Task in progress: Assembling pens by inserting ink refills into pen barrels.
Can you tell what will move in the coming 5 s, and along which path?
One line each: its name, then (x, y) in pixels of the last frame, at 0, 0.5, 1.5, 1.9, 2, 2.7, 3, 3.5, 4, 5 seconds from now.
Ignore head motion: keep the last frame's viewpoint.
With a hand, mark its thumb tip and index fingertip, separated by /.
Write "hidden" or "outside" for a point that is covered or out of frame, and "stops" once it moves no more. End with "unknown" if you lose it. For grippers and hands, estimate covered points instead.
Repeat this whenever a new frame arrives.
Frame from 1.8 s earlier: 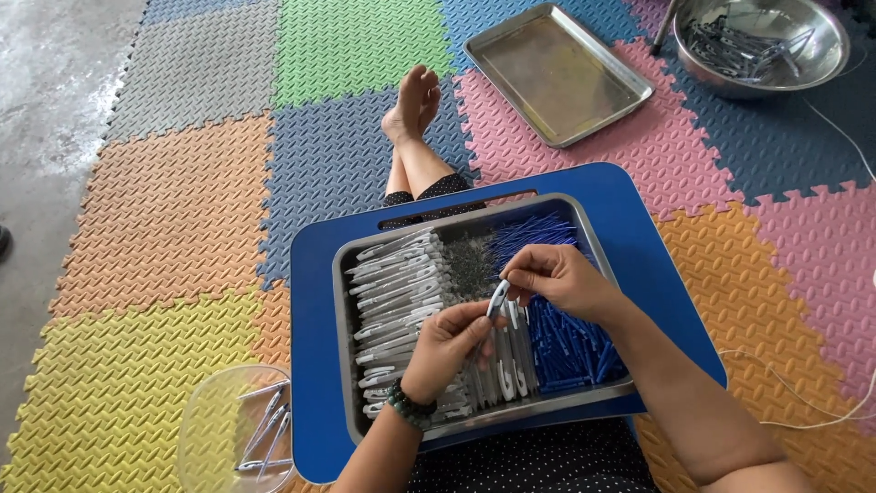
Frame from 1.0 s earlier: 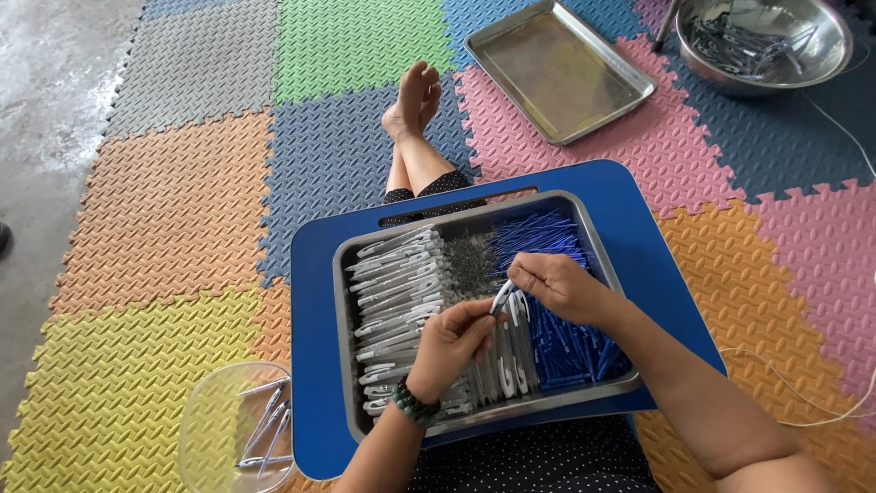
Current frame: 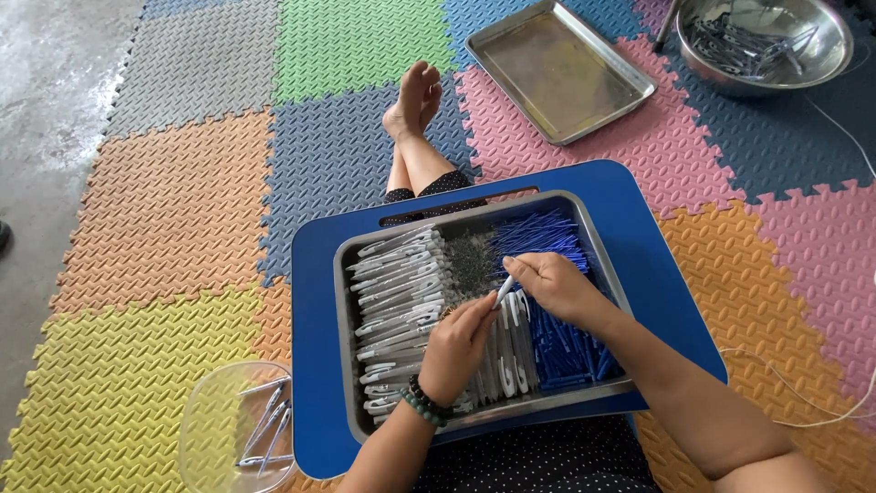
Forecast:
white pen with blue insert: (501, 292) (261, 303) hidden hidden hidden hidden hidden hidden hidden hidden
white pen barrel: hidden hidden hidden hidden hidden (466, 282) (467, 285) (485, 291) (481, 290) (477, 291)
small metal spring: hidden hidden hidden hidden hidden (484, 246) (486, 252) (486, 266) (494, 268) hidden
left hand: (492, 314)/(496, 294) (274, 334)/(265, 314) (469, 316)/(455, 298) (487, 316)/(470, 302) (485, 300)/(472, 286) (466, 291)/(466, 265) (467, 292)/(464, 266) (483, 302)/(488, 276) (480, 303)/(481, 277) (477, 302)/(476, 272)
right hand: (509, 261)/(527, 296) (542, 249)/(558, 257) (490, 267)/(484, 262) (493, 260)/(487, 254) (497, 255)/(488, 251) (494, 254)/(494, 249) (496, 251)/(494, 251) (490, 260)/(493, 270) (506, 266)/(503, 266) (542, 256)/(542, 251)

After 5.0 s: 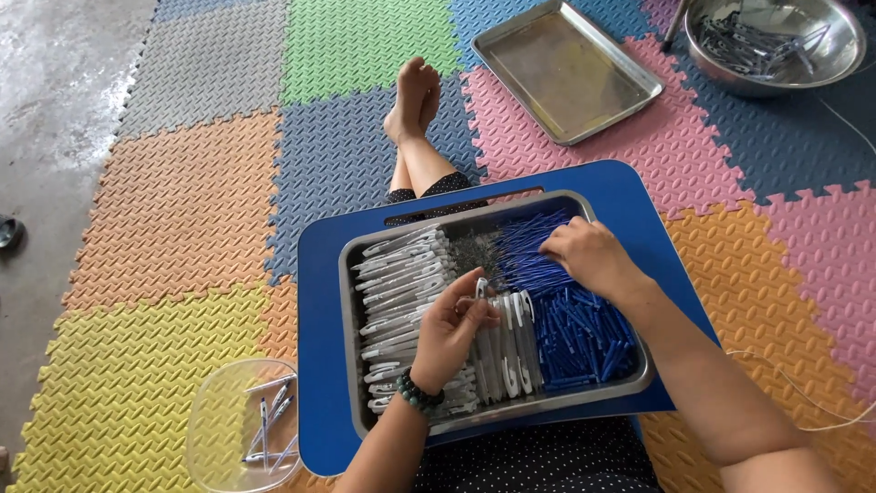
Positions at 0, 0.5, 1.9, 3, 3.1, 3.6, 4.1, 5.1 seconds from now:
white pen barrel: (480, 292) (480, 292) (488, 299) (493, 300) (494, 299) (498, 304) (503, 303) (504, 292)
blue pen plunger: hidden hidden hidden (516, 251) (512, 253) (505, 269) (510, 276) (512, 263)
left hand: (481, 303)/(479, 273) (480, 301)/(479, 271) (489, 308)/(485, 269) (493, 317)/(493, 284) (494, 319)/(494, 286) (497, 318)/(500, 286) (501, 318)/(505, 294) (498, 315)/(502, 296)
right hand: (546, 256)/(547, 251) (555, 245)/(548, 246) (583, 301)/(578, 285) (516, 266)/(519, 238) (516, 265)/(515, 239) (512, 272)/(503, 248) (507, 276)/(503, 258) (515, 249)/(513, 252)

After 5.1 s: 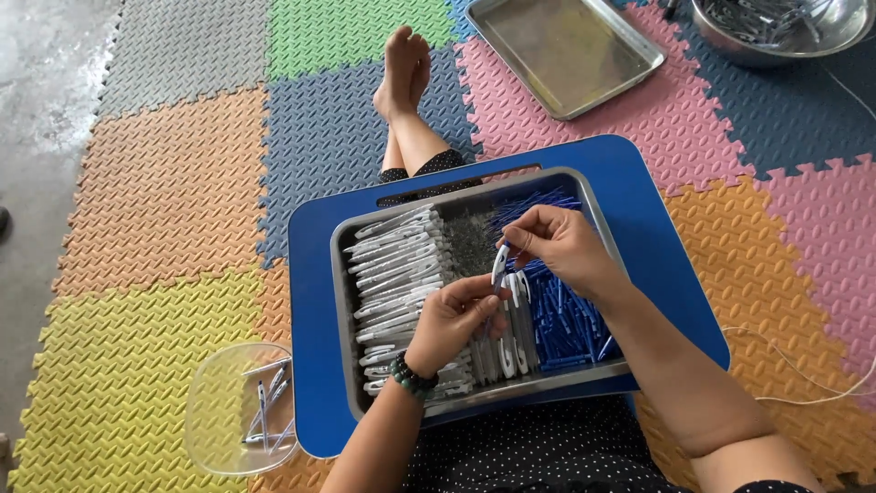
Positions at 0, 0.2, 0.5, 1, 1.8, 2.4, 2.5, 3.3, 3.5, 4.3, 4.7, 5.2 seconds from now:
left hand: (492, 298)/(497, 278) (492, 297)/(495, 278) (493, 298)/(497, 280) (432, 308)/(436, 285) (345, 340)/(333, 324) (351, 341)/(327, 319) (354, 325)/(334, 302) (485, 302)/(463, 286) (485, 301)/(468, 285) (481, 259)/(479, 252) (482, 260)/(480, 250) (488, 266)/(484, 255)
right hand: (509, 231)/(507, 234) (507, 234)/(503, 240) (507, 239)/(505, 246) (502, 241)/(496, 236) (478, 272)/(478, 265) (487, 270)/(480, 255) (491, 263)/(480, 248) (493, 251)/(486, 239) (495, 247)/(489, 236) (495, 256)/(489, 248) (495, 264)/(489, 253) (496, 265)/(490, 254)

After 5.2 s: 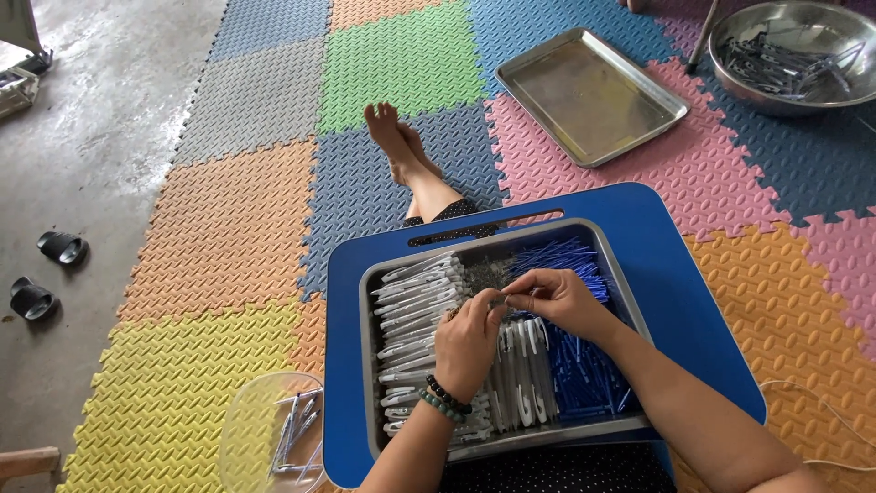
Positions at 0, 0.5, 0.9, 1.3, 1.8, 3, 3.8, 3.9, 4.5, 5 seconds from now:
white pen barrel: hidden hidden hidden hidden hidden (501, 307) (492, 301) (494, 301) (516, 323) (515, 324)
thin blue ink refill: hidden hidden hidden hidden hidden hidden (544, 268) (542, 271) (543, 286) hidden
left hand: (502, 306)/(499, 295) (496, 302)/(500, 305) (508, 312)/(512, 319) (487, 303)/(497, 305) (491, 305)/(501, 308) (508, 317)/(502, 291) (485, 309)/(487, 277) (486, 309)/(488, 277) (506, 328)/(517, 298) (508, 331)/(515, 293)
right hand: (512, 305)/(506, 295) (508, 310)/(505, 298) (508, 305)/(510, 299) (511, 304)/(508, 291) (510, 296)/(507, 287) (532, 281)/(526, 274) (568, 262)/(564, 261) (567, 264)/(559, 265) (576, 254)/(557, 259) (557, 289)/(547, 286)

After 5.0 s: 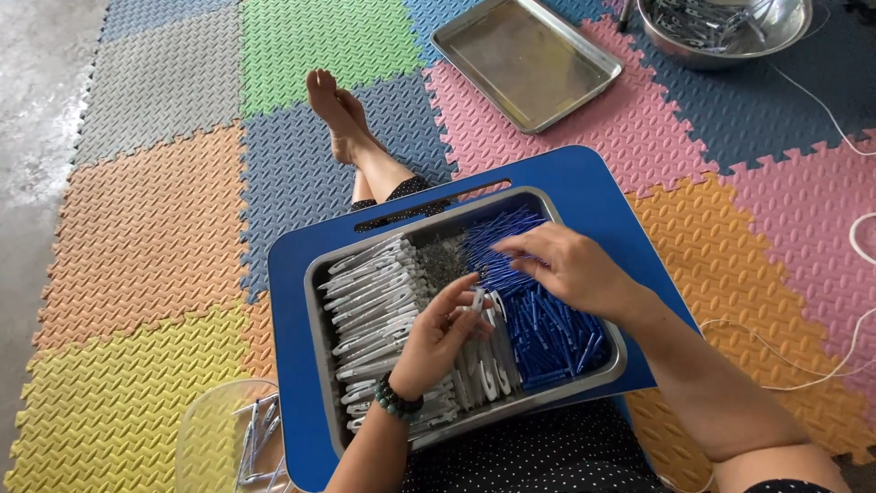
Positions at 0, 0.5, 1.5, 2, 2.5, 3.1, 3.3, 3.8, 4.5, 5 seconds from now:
white pen barrel: (476, 304) (466, 292) (479, 304) (483, 305) (480, 289) (485, 285) (485, 287) (483, 287) (193, 429) hidden
left hand: (470, 312)/(474, 272) (465, 308)/(471, 279) (471, 310)/(483, 292) (475, 313)/(485, 296) (465, 306)/(479, 291) (468, 313)/(478, 299) (467, 313)/(478, 299) (467, 314)/(476, 299) (208, 451)/(203, 445) (327, 334)/(309, 314)
right hand: (515, 264)/(505, 262) (533, 293)/(536, 289) (493, 256)/(488, 248) (490, 269)/(486, 263) (495, 249)/(494, 253) (498, 245)/(503, 258) (501, 247)/(500, 256) (495, 246)/(503, 261) (479, 261)/(483, 259) (463, 276)/(465, 270)

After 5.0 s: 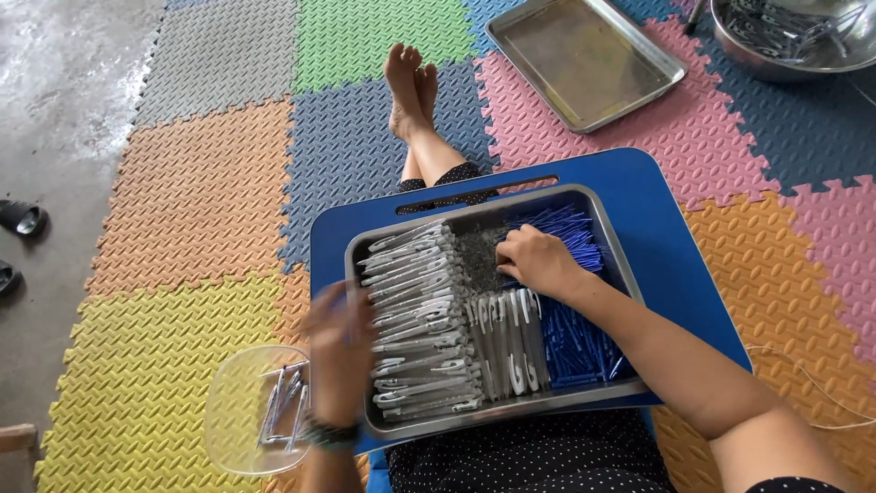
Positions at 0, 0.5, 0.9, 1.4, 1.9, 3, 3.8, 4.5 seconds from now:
white pen barrel: hidden hidden hidden (503, 291) (506, 297) (496, 296) (526, 303) (510, 302)
thin blue ink refill: hidden hidden hidden hidden hidden (540, 260) (536, 282) hidden
left hand: (366, 309)/(351, 288) (492, 313)/(476, 304) (493, 313)/(480, 300) (504, 297)/(508, 277) (508, 303)/(511, 285) (502, 307)/(503, 278) (517, 317)/(530, 299) (515, 321)/(514, 274)
right hand: (501, 269)/(503, 263) (516, 275)/(511, 268) (519, 262)/(512, 258) (528, 265)/(524, 267) (516, 281)/(507, 282) (572, 260)/(561, 252) (563, 271)/(541, 271) (567, 287)/(545, 269)

